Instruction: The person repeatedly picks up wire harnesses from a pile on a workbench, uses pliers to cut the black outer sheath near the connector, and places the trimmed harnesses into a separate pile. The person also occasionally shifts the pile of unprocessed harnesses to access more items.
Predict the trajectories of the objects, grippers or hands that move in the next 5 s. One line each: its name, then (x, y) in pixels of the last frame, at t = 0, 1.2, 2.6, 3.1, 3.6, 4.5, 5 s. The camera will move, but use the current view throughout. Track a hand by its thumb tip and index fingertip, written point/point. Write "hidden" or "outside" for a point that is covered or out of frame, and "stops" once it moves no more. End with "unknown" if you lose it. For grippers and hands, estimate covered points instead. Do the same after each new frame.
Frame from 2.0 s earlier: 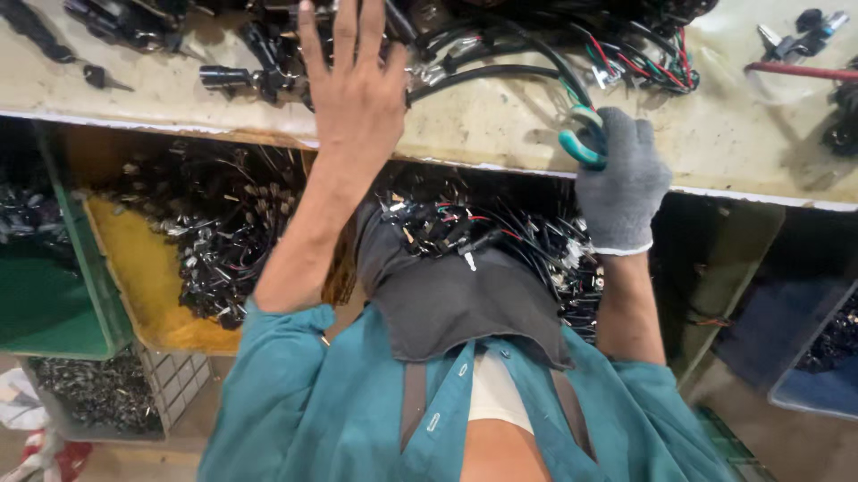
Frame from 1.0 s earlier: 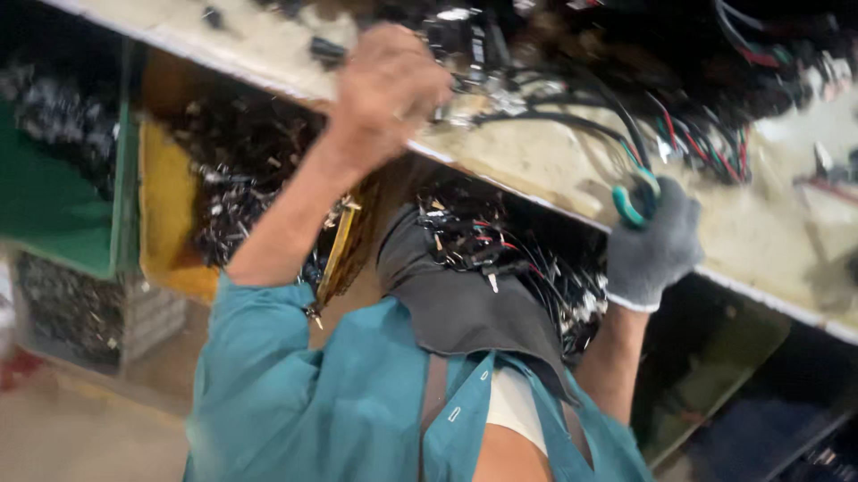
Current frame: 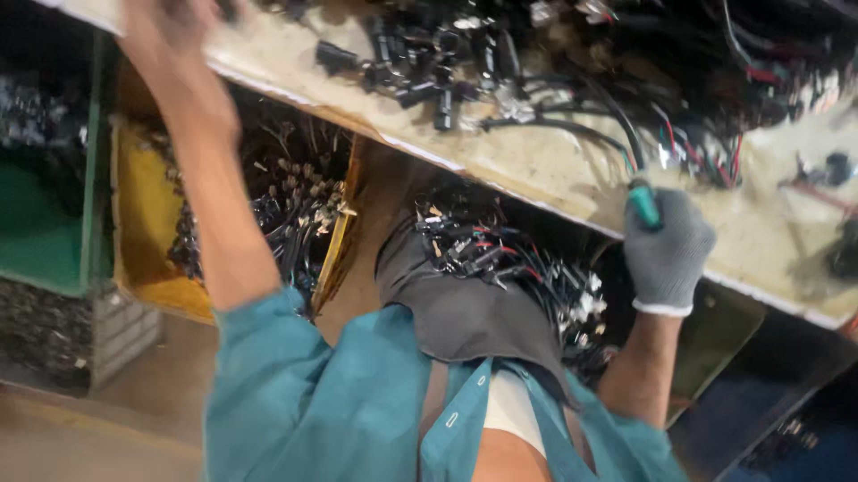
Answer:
teal-handled pliers: (643, 204) (722, 282) (645, 191) (638, 189) (634, 194) (719, 292) (587, 198)
black wire harness: (599, 91) (545, 152) (521, 269) (521, 269) (521, 269) hidden hidden
black wire harness: hidden hidden (604, 89) (602, 105) (602, 114) (573, 169) hidden
black ignition lock cylinder: (214, 11) (537, 259) hidden hidden hidden hidden hidden
black ignition lock cylinder: hidden hidden hidden hidden hidden (541, 274) (484, 273)
left hand: outside (550, 280)/(555, 252) unknown
right hand: (637, 205)/(651, 202) (645, 250)/(644, 258) (630, 197)/(663, 181) (627, 189)/(654, 169) (632, 192)/(643, 193) (642, 273)/(629, 276) (599, 211)/(616, 193)

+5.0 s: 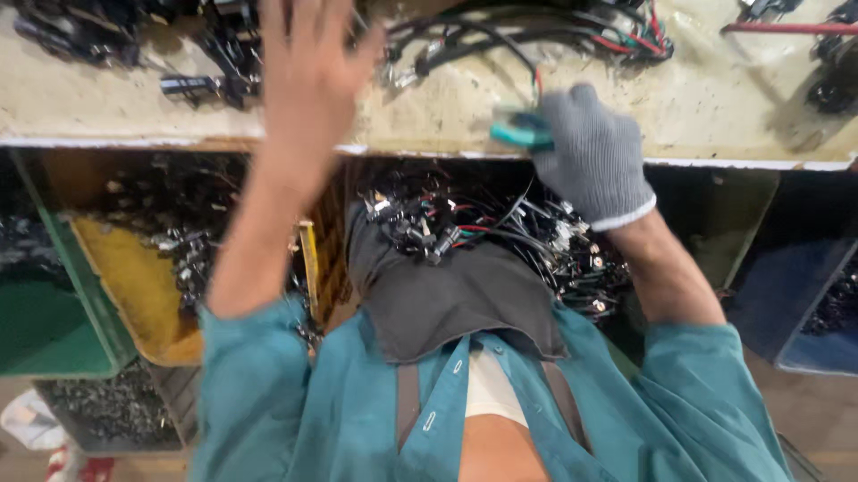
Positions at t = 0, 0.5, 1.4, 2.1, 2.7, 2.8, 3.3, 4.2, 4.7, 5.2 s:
teal-handled pliers: (520, 130) (553, 112) (627, 210) (628, 97) (621, 129) (627, 179) (679, 279) (655, 88) (711, 208) (714, 133)
black wire harness: (476, 27) (500, 22) (465, 87) (523, 246) hidden hidden hidden hidden hidden hidden
black wire harness: hidden hidden hidden hidden (569, 59) (549, 63) (442, 140) (433, 103) (427, 133) (513, 241)
black wire harness: hidden hidden hidden hidden hidden hidden hidden hidden (629, 100) (693, 52)
black ignition lock cylinder: hidden hidden (471, 205) (446, 228) hidden hidden hidden hidden hidden hidden
black ignition lock cylinder: hidden hidden hidden hidden (443, 168) (472, 199) (490, 230) (485, 194) (485, 220) (455, 228)
left hand: (352, 68)/(374, 36) (321, 45)/(350, 27) (492, 217)/(493, 185) (438, 246)/(456, 229) (448, 185)/(451, 153) (478, 208)/(484, 186) (501, 238)/(502, 205) (485, 193)/(504, 178) (496, 232)/(502, 209) (467, 231)/(500, 195)
right hand: (540, 138)/(547, 113) (547, 110)/(565, 90) (536, 211)/(541, 198) (653, 85)/(666, 71) (577, 125)/(589, 123) (562, 165)/(570, 163) (552, 225)/(560, 212) (617, 98)/(624, 87) (578, 187)/(585, 168) (668, 111)/(699, 91)

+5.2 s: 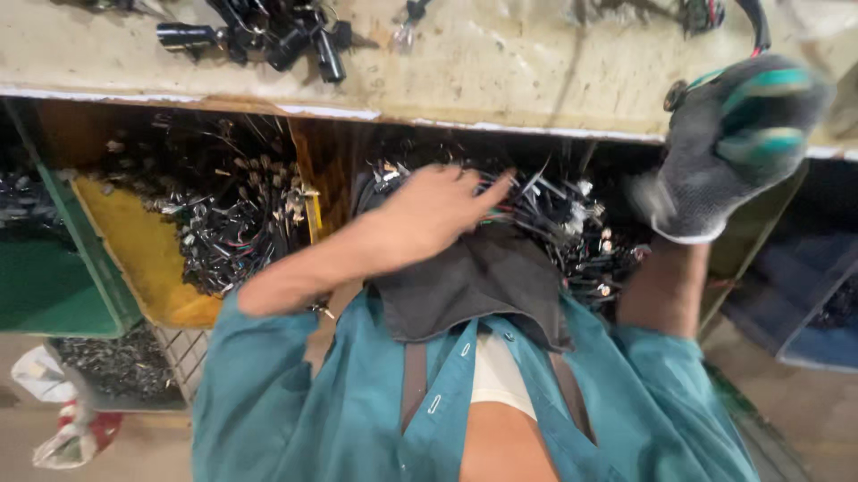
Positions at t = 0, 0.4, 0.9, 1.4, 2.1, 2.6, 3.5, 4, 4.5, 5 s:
teal-handled pliers: (764, 114) (640, 123) (522, 241) (559, 196) (588, 32) (534, 97) (714, 189) (751, 191) (658, 85) (703, 70)
black wire harness: (753, 20) (641, 25) (559, 73) (531, 74) (523, 216) hidden hidden hidden hidden hidden
black wire harness: hidden hidden hidden hidden hidden outside (451, 82) (512, 69) (546, 192) (546, 192)
black wire harness: hidden hidden hidden hidden hidden hidden hidden hidden (612, 1) (654, 9)
black ignition lock cylinder: (470, 204) (446, 210) hidden hidden hidden hidden hidden hidden hidden hidden
black ignition lock cylinder: hidden (336, 49) (490, 181) (490, 183) hidden hidden hidden hidden hidden hidden
black ignition lock cylinder: hidden hidden hidden hidden hidden hidden (485, 193) (517, 192) hidden hidden
left hand: (482, 208)/(519, 172) (337, 58)/(347, 25) (508, 184)/(514, 164) (498, 192)/(502, 160) (457, 217)/(496, 182) unknown
right hand: (715, 87)/(753, 65) (596, 122)/(611, 116) (512, 205)/(507, 185) (538, 191)/(548, 173) (621, 32)/(627, 31) (554, 102)/(567, 82) (542, 167)/(548, 155) (557, 170)/(567, 151) (664, 86)/(686, 61) (643, 74)/(659, 51)

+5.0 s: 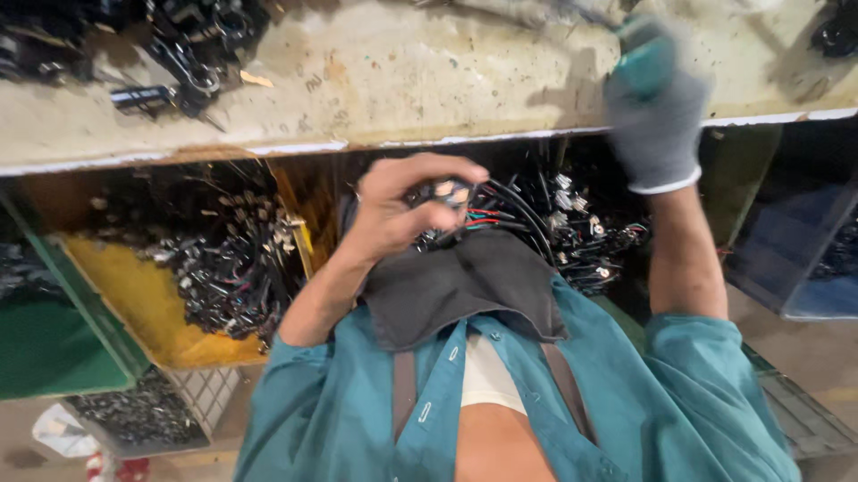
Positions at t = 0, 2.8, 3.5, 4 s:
teal-handled pliers: (643, 64) hidden (510, 115) (455, 20)
left hand: (445, 214)/(455, 172) outside outside unknown
right hand: (588, 75)/(600, 51) outside (495, 118)/(502, 117) (432, 22)/(441, 0)

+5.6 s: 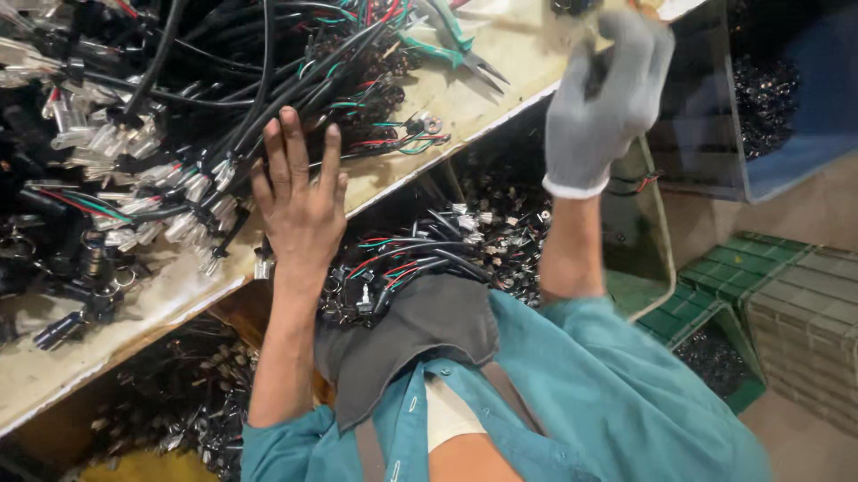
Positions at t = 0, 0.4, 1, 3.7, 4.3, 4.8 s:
left hand: (340, 169)/(329, 125) (338, 172)/(329, 127) (342, 173)/(335, 129) (346, 157)/(340, 109) (346, 161)/(341, 118) (347, 184)/(334, 137)

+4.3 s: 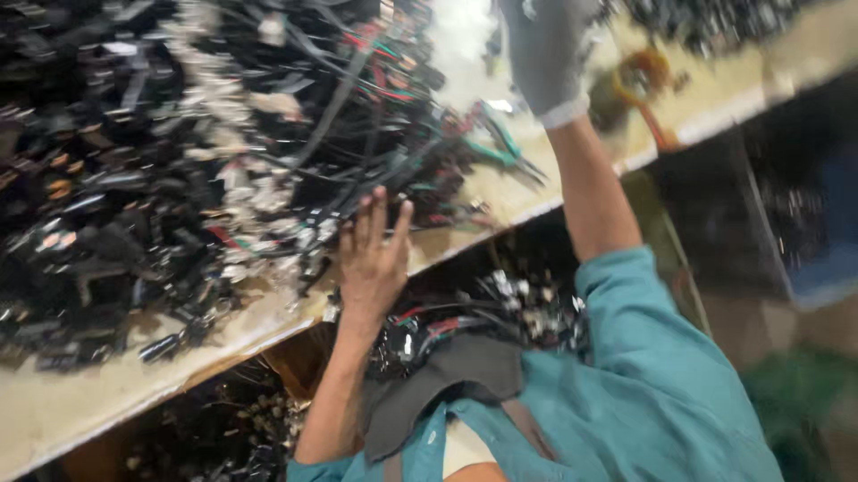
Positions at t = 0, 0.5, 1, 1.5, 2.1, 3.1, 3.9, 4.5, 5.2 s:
teal-handled pliers: (507, 150) (507, 150) (507, 150) (507, 150) (480, 136) (440, 237) (429, 226) (437, 260) (351, 211)
black wire harness: hidden hidden hidden hidden hidden hidden hidden (396, 250) (396, 314)
pile of wire harnesses: (322, 134) (322, 134) (312, 108) (342, 142) (341, 177) stops
left hand: (404, 238)/(405, 203) (403, 255)/(398, 217) (353, 209)/(348, 162) (347, 206)/(352, 157) (384, 237)/(360, 186) (622, 458)/(589, 430) (208, 333)/(208, 321) (408, 304)/(404, 285) (435, 344)/(425, 293)

